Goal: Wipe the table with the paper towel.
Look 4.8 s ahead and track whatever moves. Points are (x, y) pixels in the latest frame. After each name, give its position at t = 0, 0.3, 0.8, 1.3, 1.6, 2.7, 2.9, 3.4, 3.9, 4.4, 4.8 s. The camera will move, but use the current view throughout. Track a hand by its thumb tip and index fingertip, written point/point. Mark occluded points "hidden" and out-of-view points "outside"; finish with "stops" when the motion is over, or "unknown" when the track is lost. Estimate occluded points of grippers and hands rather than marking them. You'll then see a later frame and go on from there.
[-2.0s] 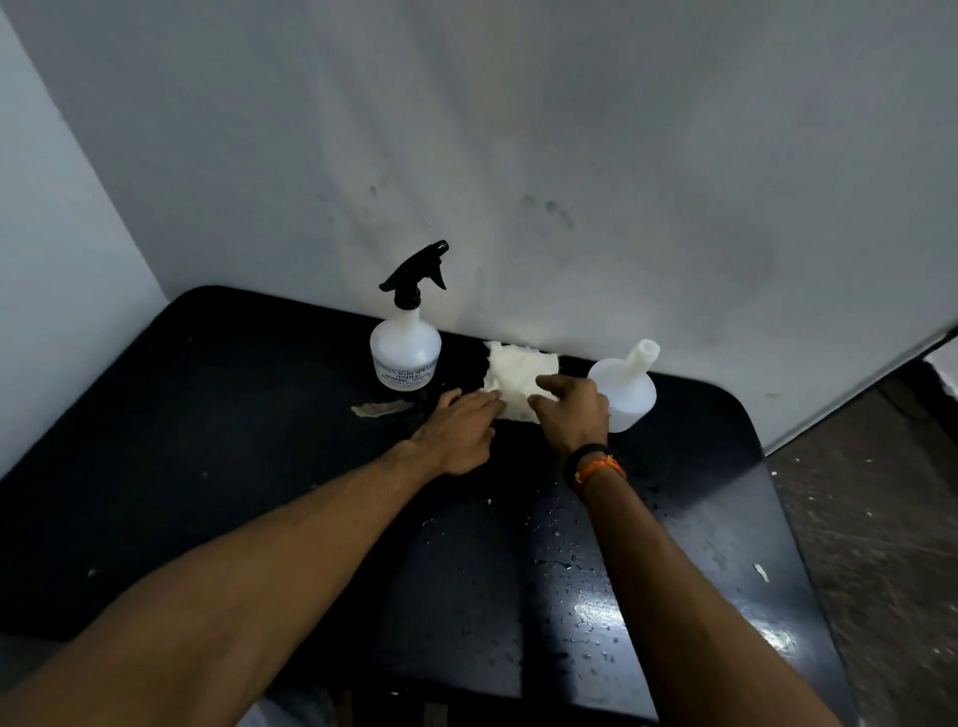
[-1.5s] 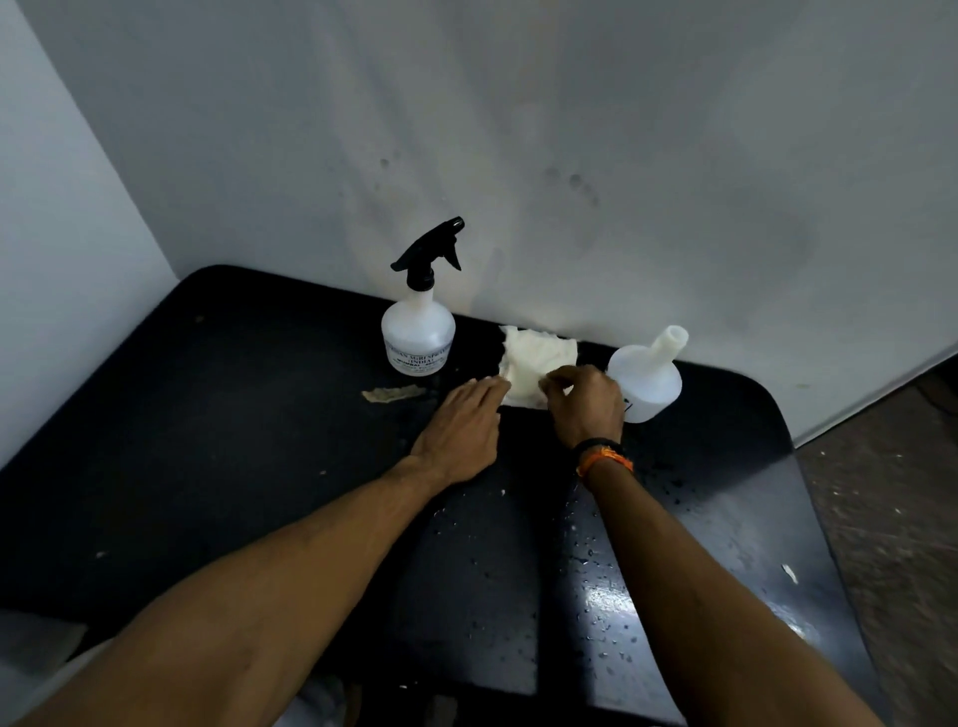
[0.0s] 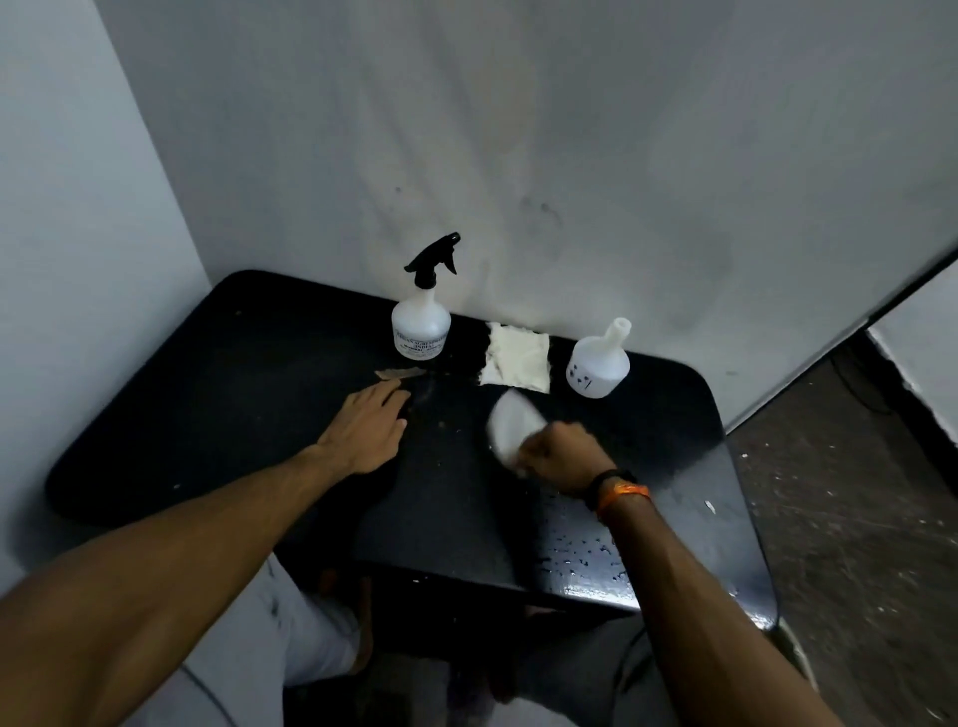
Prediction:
thin paper towel sheet: (513, 427) (495, 473) (496, 449) (440, 462) (503, 425) (497, 505) (576, 476) (613, 512) (528, 505) (592, 439) (570, 450)
left hand: (404, 421)/(404, 389) (396, 430)/(398, 395) (394, 438)/(394, 404) (388, 435)/(393, 405) (384, 435)/(392, 404) (382, 435)/(389, 405) (382, 434)/(389, 405) (441, 461)/(446, 424) (447, 470)/(452, 436) stops
right hand: (515, 458)/(524, 467) (516, 462)/(515, 456) (480, 470)/(511, 440) (405, 510)/(419, 468) (469, 437)/(500, 417) (459, 538)/(494, 505) (527, 475)/(573, 466) (578, 524)/(621, 517) (478, 531)/(501, 497) (540, 425)/(574, 410) (529, 469)/(560, 442)

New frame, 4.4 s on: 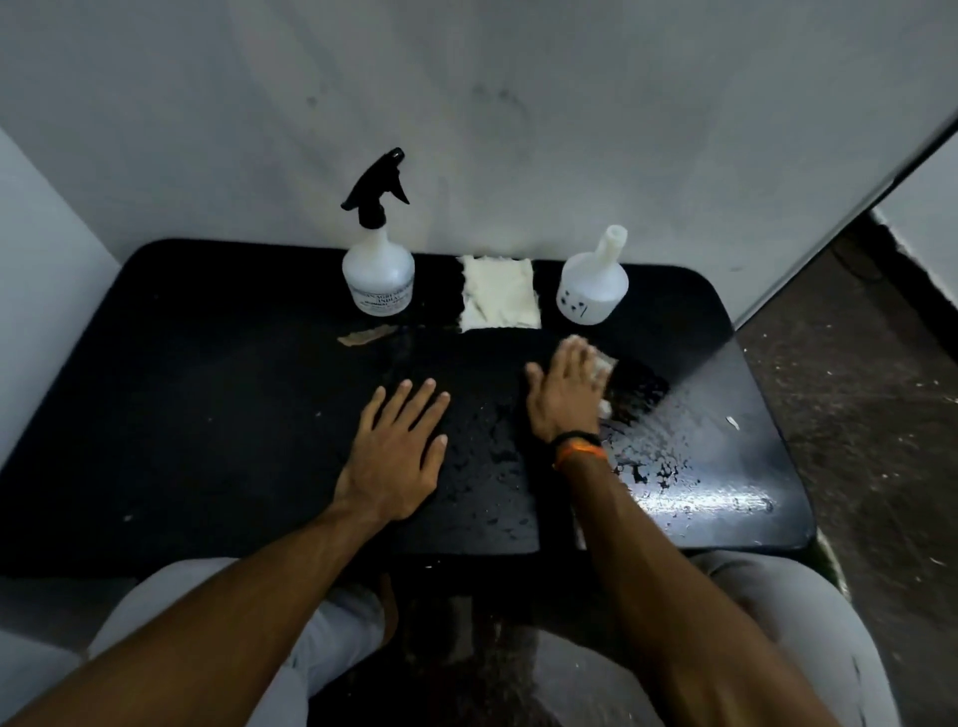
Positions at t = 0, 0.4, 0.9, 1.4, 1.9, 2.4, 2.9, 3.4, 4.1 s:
thin paper towel sheet: (597, 372) (574, 389) (473, 424) (558, 426) (658, 444) (741, 458) (570, 387) (499, 449) (518, 473)
left hand: (440, 437)/(439, 396) (439, 436)/(435, 398) (423, 426)/(425, 390) stops
right hand: (537, 366)/(572, 342) (532, 418)/(562, 381) (442, 479)/(441, 426) (493, 449)/(529, 409) (591, 439)/(645, 424) (671, 420)/(735, 434) (527, 409)/(554, 374) (459, 489)/(463, 441) (476, 516)/(496, 472)

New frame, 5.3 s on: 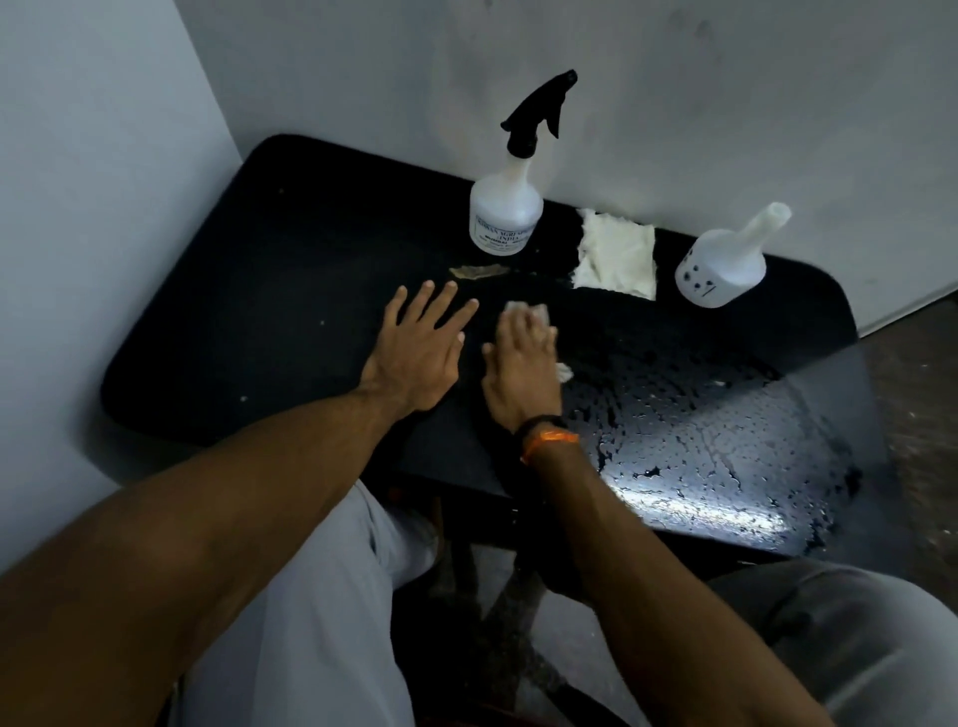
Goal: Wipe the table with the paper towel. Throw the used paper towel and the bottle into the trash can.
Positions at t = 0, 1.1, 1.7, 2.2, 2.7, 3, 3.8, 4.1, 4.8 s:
thin paper towel sheet: (531, 321) (533, 455) (717, 436) (801, 394) outside outside hidden hidden hidden
left hand: (456, 335)/(467, 301) (454, 337)/(467, 301) (547, 360)/(540, 319) (683, 378)/(675, 348) (885, 477)/(878, 448) outside (935, 538)/(955, 524) (860, 456)/(868, 433) (654, 297)/(657, 266)
right hand: (496, 349)/(516, 309) (525, 500)/(501, 442) (724, 423)/(720, 405) (775, 406)/(802, 381) (953, 515)/(945, 520) outside (953, 589)/(948, 579) (945, 470)/(940, 464) (742, 268)/(768, 267)

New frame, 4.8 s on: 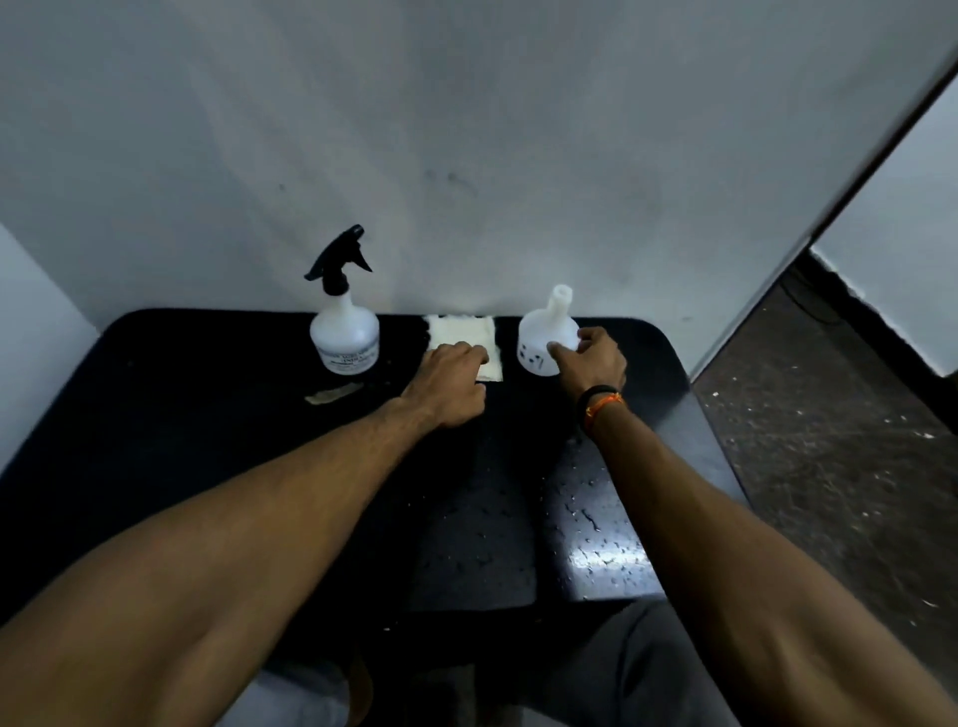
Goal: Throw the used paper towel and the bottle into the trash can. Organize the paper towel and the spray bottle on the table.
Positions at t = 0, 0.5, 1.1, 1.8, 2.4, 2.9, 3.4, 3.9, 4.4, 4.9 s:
white bottle without nozzle: (546, 337) (546, 341) (681, 431) (838, 609) (746, 650) (746, 650) hidden hidden hidden hidden
spray bottle with black trigger: (344, 327) (344, 327) (344, 327) (344, 327) (344, 327) (344, 327) (344, 327) (344, 327) (354, 321) (390, 323)
left hand: (480, 385)/(481, 358) (473, 371)/(475, 342) (595, 439)/(600, 402) (815, 575)/(820, 536) (803, 586)/(811, 557) (741, 524)/(753, 483) (502, 443)/(503, 402) (370, 378)/(330, 373) (388, 343)/(324, 320) (400, 352)/(370, 303)
right hand: (548, 344)/(575, 337) (535, 316)/(562, 315) (699, 407)/(713, 407) (871, 592)/(886, 601) (815, 606)/(835, 618) (792, 517)/(793, 514) (581, 409)/(579, 404) (482, 376)/(481, 371) (474, 371)/(476, 358) (473, 370)/(471, 358)

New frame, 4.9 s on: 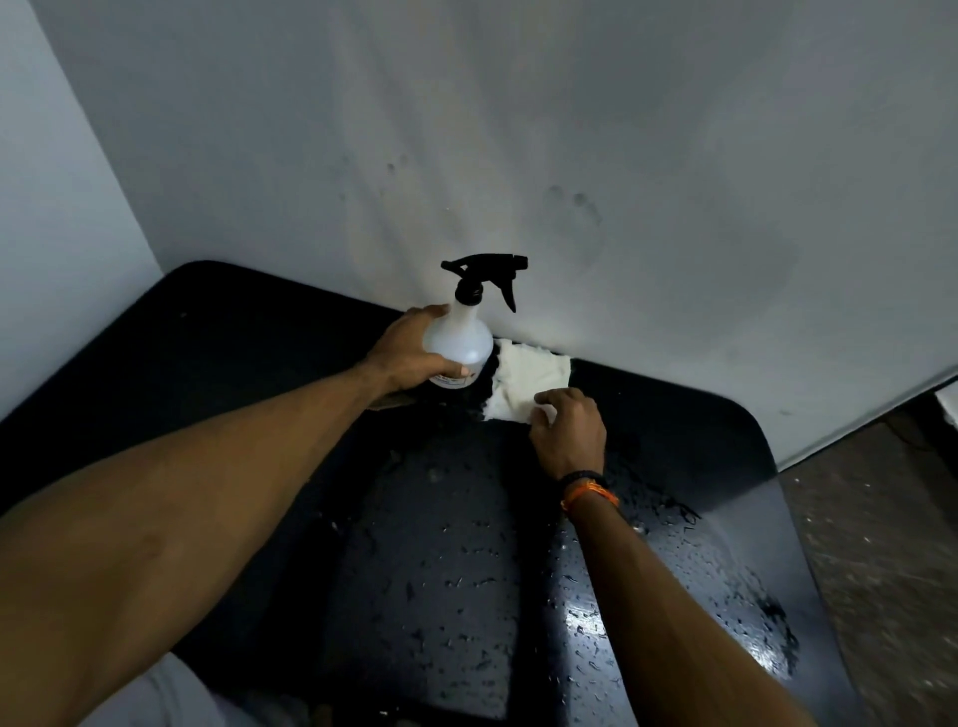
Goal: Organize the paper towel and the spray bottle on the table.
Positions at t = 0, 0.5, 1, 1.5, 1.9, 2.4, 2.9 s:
left hand: (466, 373)/(446, 311) (427, 385)/(420, 350) (506, 394)/(511, 382) (518, 394)/(515, 385) (495, 403)/(489, 391) (453, 388)/(450, 388) (463, 370)/(434, 332)
right hand: (540, 413)/(539, 398) (528, 403)/(525, 404) (547, 391)/(541, 393) (542, 413)/(528, 396) (527, 416)/(531, 393) (520, 415)/(518, 392) (492, 420)/(506, 385)

